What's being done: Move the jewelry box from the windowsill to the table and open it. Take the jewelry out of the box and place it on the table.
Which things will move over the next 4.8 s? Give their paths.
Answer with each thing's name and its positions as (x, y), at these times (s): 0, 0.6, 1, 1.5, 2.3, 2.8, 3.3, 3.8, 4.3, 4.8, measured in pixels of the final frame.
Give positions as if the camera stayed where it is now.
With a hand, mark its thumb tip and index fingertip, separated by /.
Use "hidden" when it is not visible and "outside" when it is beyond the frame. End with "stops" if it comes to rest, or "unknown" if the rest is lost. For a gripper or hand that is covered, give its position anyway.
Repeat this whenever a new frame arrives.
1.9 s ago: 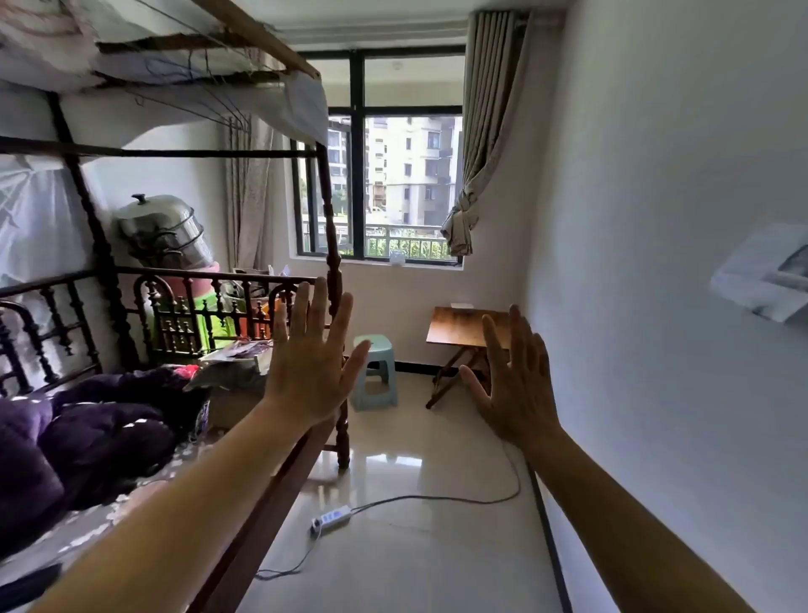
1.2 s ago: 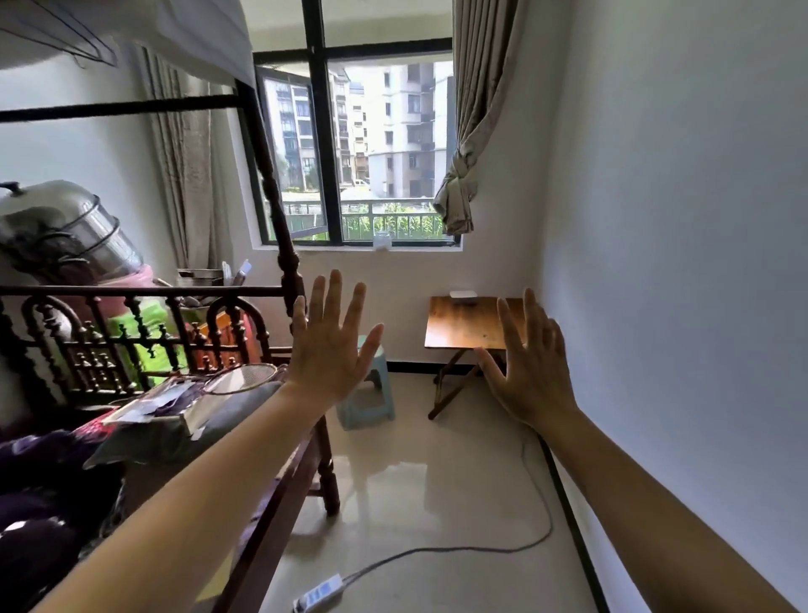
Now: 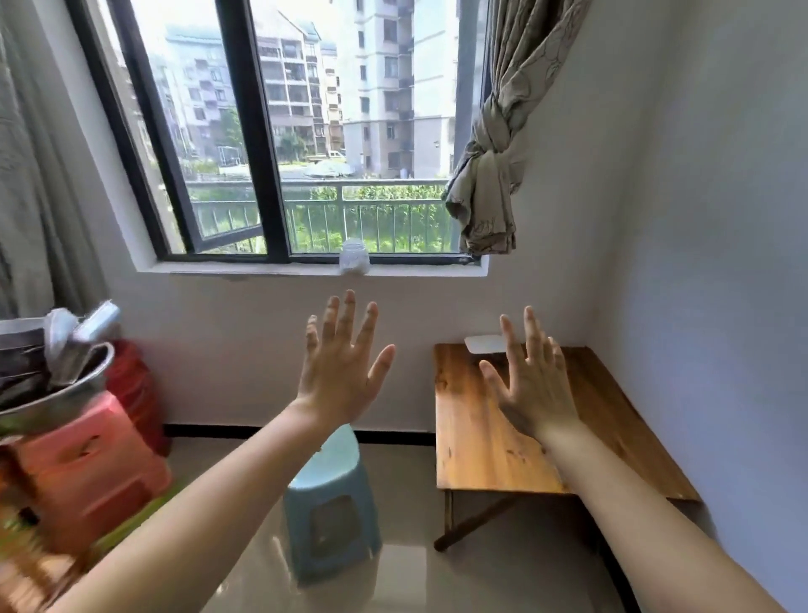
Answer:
clear jewelry box with white lid: (486, 346) (486, 346) (486, 346) (486, 346) (491, 345) (477, 371) (472, 374) stops
left hand: (389, 348)/(370, 304) (450, 271)/(440, 255) (491, 290)/(490, 283) (491, 326)/(492, 321) (479, 340)/(474, 333) (466, 357)/(474, 353) (457, 380)/(472, 360) (460, 367)/(474, 361) (477, 358)/(479, 360) (478, 353)/(483, 344)
right hand: (484, 363)/(506, 315) (495, 283)/(504, 272) (529, 295)/(544, 294) (514, 331)/(527, 333) (499, 351)/(518, 352) (480, 381)/(502, 390) (471, 382)/(496, 397) stops

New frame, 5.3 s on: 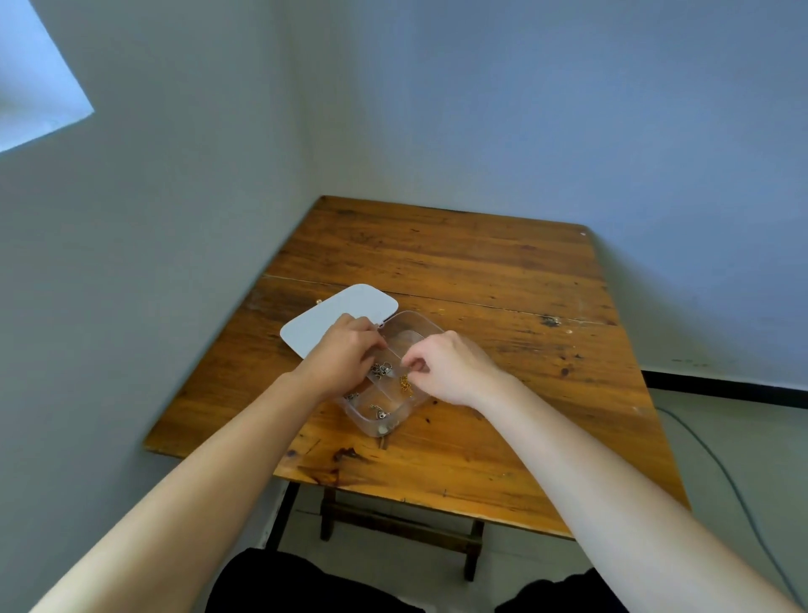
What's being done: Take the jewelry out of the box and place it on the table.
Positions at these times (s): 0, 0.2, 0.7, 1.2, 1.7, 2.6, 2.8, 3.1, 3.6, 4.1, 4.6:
gold necklace with orange pendant: (405, 383) hidden hidden hidden (551, 331) (607, 400) stops
silver necklace with pale pendant: (381, 372) (381, 372) (386, 373) hidden hidden (551, 364) (554, 367) (539, 376) stops
left hand: (373, 350)/(384, 340) (372, 354)/(383, 341) (386, 362)/(393, 358) (394, 356)/(388, 357) (455, 280)/(454, 286) (513, 354)/(515, 357) (524, 356)/(528, 359) (504, 331)/(505, 328) (361, 378)/(368, 378) (358, 385)/(359, 381) (356, 376)/(361, 376)
right hand: (410, 371)/(400, 363) (412, 380)/(415, 376) (419, 368)/(418, 385) (461, 313)/(452, 316) (556, 317)/(550, 317) (630, 383)/(625, 379) (622, 387)/(612, 377) (614, 370)/(591, 362) (451, 378)/(432, 362) (400, 439)/(385, 430) (379, 437)/(375, 421)

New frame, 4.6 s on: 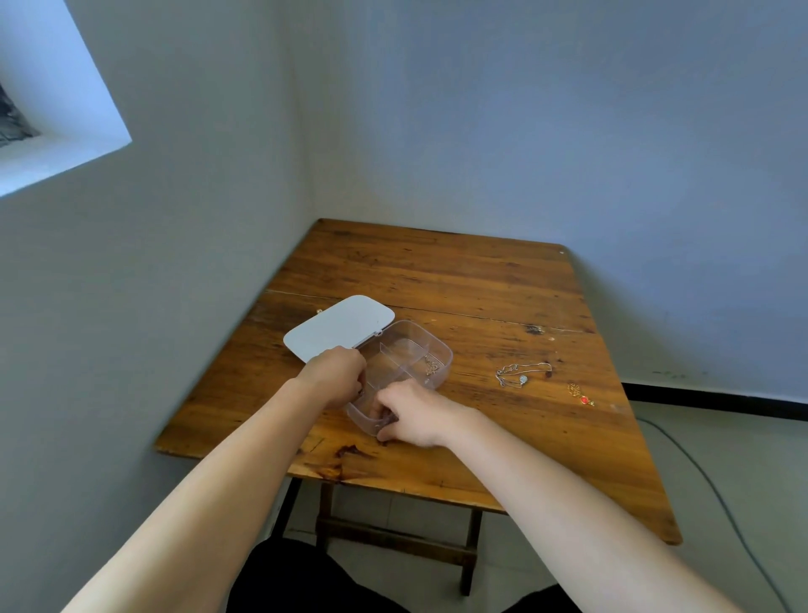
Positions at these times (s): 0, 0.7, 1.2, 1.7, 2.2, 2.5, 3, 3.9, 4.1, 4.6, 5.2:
silver necklace with round pendant: hidden (407, 376) (501, 390) (552, 422) (564, 427) stops
bunched silver chain: hidden hidden (427, 324) (471, 383) (509, 433) stops
thin silver chain necklace: (432, 367) (432, 367) (432, 367) (432, 367) (432, 367) (432, 367) hidden hidden (440, 371) (497, 330) (578, 266)
left hand: (357, 379)/(361, 380) (356, 353)/(361, 350) (425, 303)/(430, 303) (516, 408)/(514, 406) (476, 367)/(481, 375) (416, 358)/(408, 343) (404, 375)/(400, 367) (400, 372)/(396, 374) (400, 372)/(394, 375) (404, 367)/(401, 348) (471, 350)/(465, 347)
right hand: (379, 434)/(375, 419) (402, 358)/(400, 355) (525, 339)/(522, 338) (596, 402)/(590, 404) (599, 399)/(603, 435) (534, 382)/(519, 372) (452, 380)/(433, 380) (440, 386)/(435, 383) (433, 385)/(428, 376) (536, 282)/(536, 282) (587, 224)/(585, 223)

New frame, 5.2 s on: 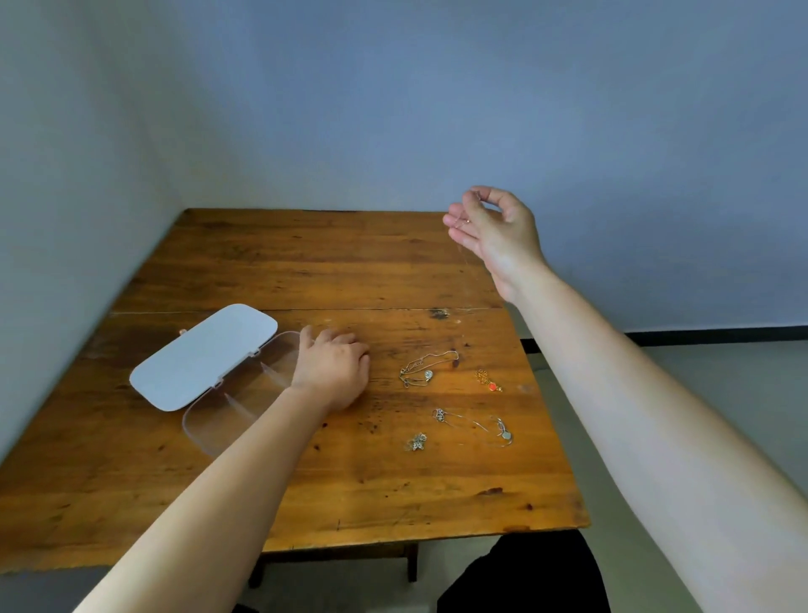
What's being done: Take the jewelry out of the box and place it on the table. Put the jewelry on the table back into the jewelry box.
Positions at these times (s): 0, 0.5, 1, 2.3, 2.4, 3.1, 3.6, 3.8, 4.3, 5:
silver necklace with round pendant: (473, 423) (473, 423) (473, 423) (478, 422) (474, 424) (379, 342) (283, 358) (298, 398) (297, 416) hidden
bunched silver chain: (417, 442) (417, 442) (417, 442) (394, 429) (394, 430) (248, 370) (211, 403) (217, 412) (231, 432) (229, 432)
thin silver chain necklace: (465, 246) (398, 315) (427, 319) stops
left hand: (368, 351)/(366, 346) (364, 352)/(367, 342) (373, 350)/(364, 343) (390, 419)/(389, 419) (390, 416)/(391, 416) (238, 376)/(251, 382) (196, 389)/(206, 397) (209, 397)/(214, 397) (212, 405)/(220, 397) (345, 360)/(336, 323)
right hand: (468, 197)/(468, 195) (429, 319)/(431, 314) (465, 350)/(463, 333) (530, 421)/(520, 414) (535, 410)/(515, 410) (412, 279)/(405, 280) (292, 288)/(282, 298) (283, 328)/(275, 334) (279, 345)/(264, 387) (436, 365)/(463, 337)

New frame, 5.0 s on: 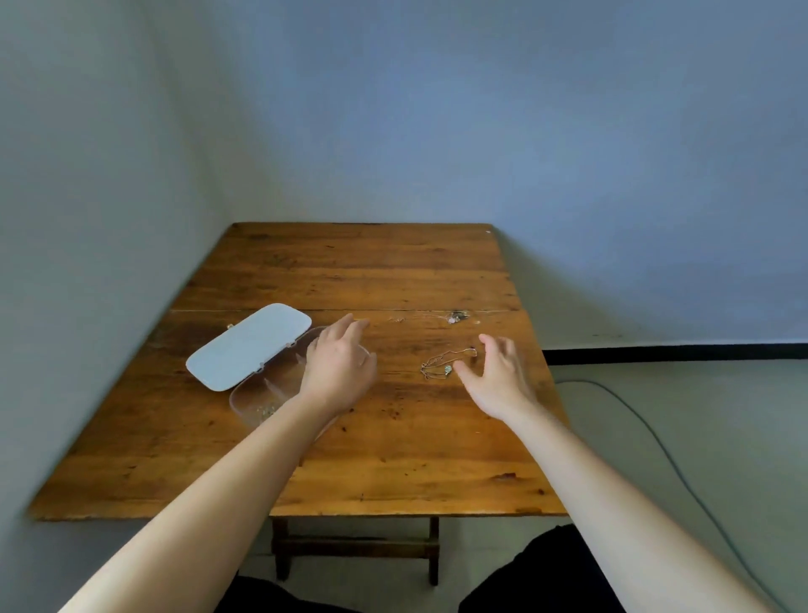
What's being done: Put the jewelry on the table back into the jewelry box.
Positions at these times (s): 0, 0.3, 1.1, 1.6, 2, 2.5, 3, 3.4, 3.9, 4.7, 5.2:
silver necklace with pale pendant: (443, 364) hidden hidden hidden hidden (418, 345) (340, 307) (298, 310) (301, 377) stops
thin silver chain necklace: (448, 317) (448, 317) (445, 315) (384, 290) (312, 290) (249, 331) (262, 354) (262, 394) (258, 386) (253, 373) (288, 423)
left hand: (372, 351)/(364, 319) (399, 330)/(395, 299) (444, 317)/(443, 319) (382, 280)/(384, 269) (308, 276)/(310, 255) (244, 247)/(246, 217) (263, 337)/(267, 315) (251, 391)/(261, 373) (248, 369)/(253, 351) (246, 358)/(247, 340) (280, 395)/(289, 379)
right hand: (456, 359)/(482, 335) (424, 370)/(430, 354) (427, 369)/(432, 354) (424, 369)/(433, 369) (407, 376)/(426, 375) (424, 276)/(407, 301) (356, 221)/(338, 240) (311, 234)/(292, 252) (309, 360)/(297, 366) (315, 396)/(288, 407) (367, 394)/(352, 379)

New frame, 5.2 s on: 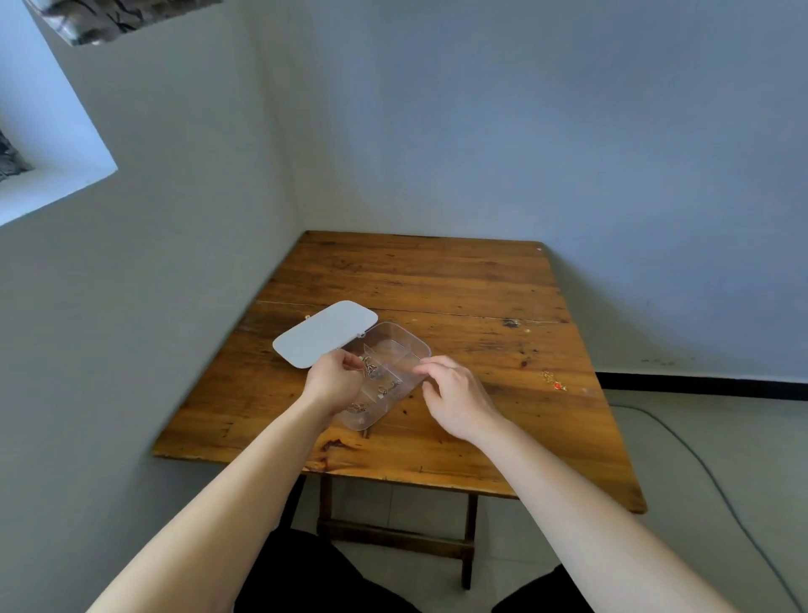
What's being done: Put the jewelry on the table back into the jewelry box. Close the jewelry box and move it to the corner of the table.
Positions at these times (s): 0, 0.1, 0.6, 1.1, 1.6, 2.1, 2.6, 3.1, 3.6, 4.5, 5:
clear jewelry box with white lid: (377, 375) (377, 375) (377, 375) (377, 375) (377, 375) (377, 375) (377, 375) (372, 373) (371, 374) (375, 367) (329, 334)
gold necklace with orange pendant: (555, 383) (555, 383) (555, 383) (538, 338) (522, 298) (514, 304) stops
left hand: (354, 375)/(362, 362) (358, 358)/(367, 349) (492, 387)/(489, 357) (493, 369)/(488, 342) (496, 356)/(486, 335) (495, 357)/(485, 336) (484, 339)/(482, 316) (303, 344)/(277, 335) (272, 320)/(269, 321) (347, 412)/(357, 372) (337, 369)/(313, 336)
right hand: (428, 381)/(414, 368) (438, 382)/(425, 367) (557, 383)/(577, 365) (543, 370)/(546, 374) (532, 255)/(529, 259) (532, 306)/(530, 306) (523, 327)/(531, 305) (370, 404)/(437, 338) (367, 411)/(438, 345) (367, 414)/(430, 351) (372, 411)/(415, 363)

